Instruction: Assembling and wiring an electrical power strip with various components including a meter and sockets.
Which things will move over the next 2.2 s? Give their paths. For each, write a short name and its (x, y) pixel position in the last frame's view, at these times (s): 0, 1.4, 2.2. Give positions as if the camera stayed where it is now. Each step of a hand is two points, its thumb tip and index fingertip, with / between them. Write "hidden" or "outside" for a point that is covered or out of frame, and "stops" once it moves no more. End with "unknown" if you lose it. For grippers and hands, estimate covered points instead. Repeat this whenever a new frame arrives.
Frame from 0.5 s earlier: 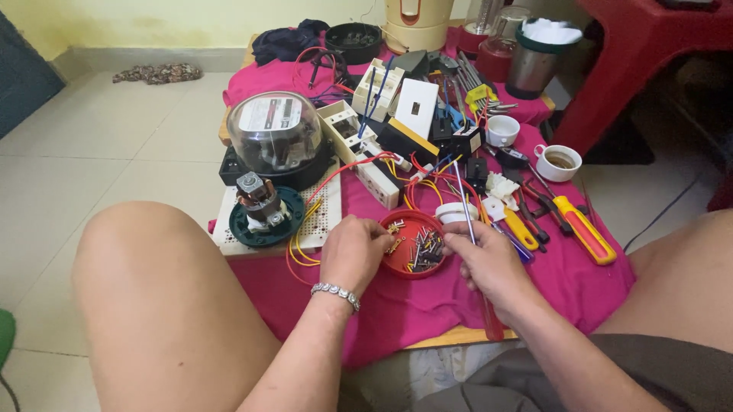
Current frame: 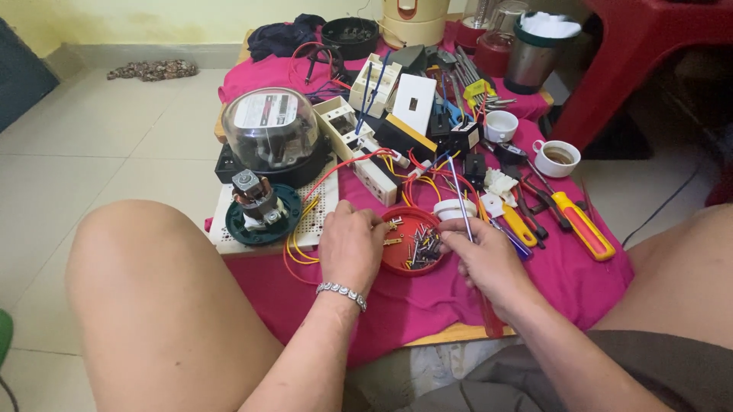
long screwdriver with red handle: (472, 245) (517, 227) (507, 237)
left hand: (385, 230)/(380, 227) (351, 215)/(363, 212) (393, 219)/(394, 213)
right hand: (447, 236)/(441, 229) (481, 219)/(489, 216) (467, 228)/(488, 230)

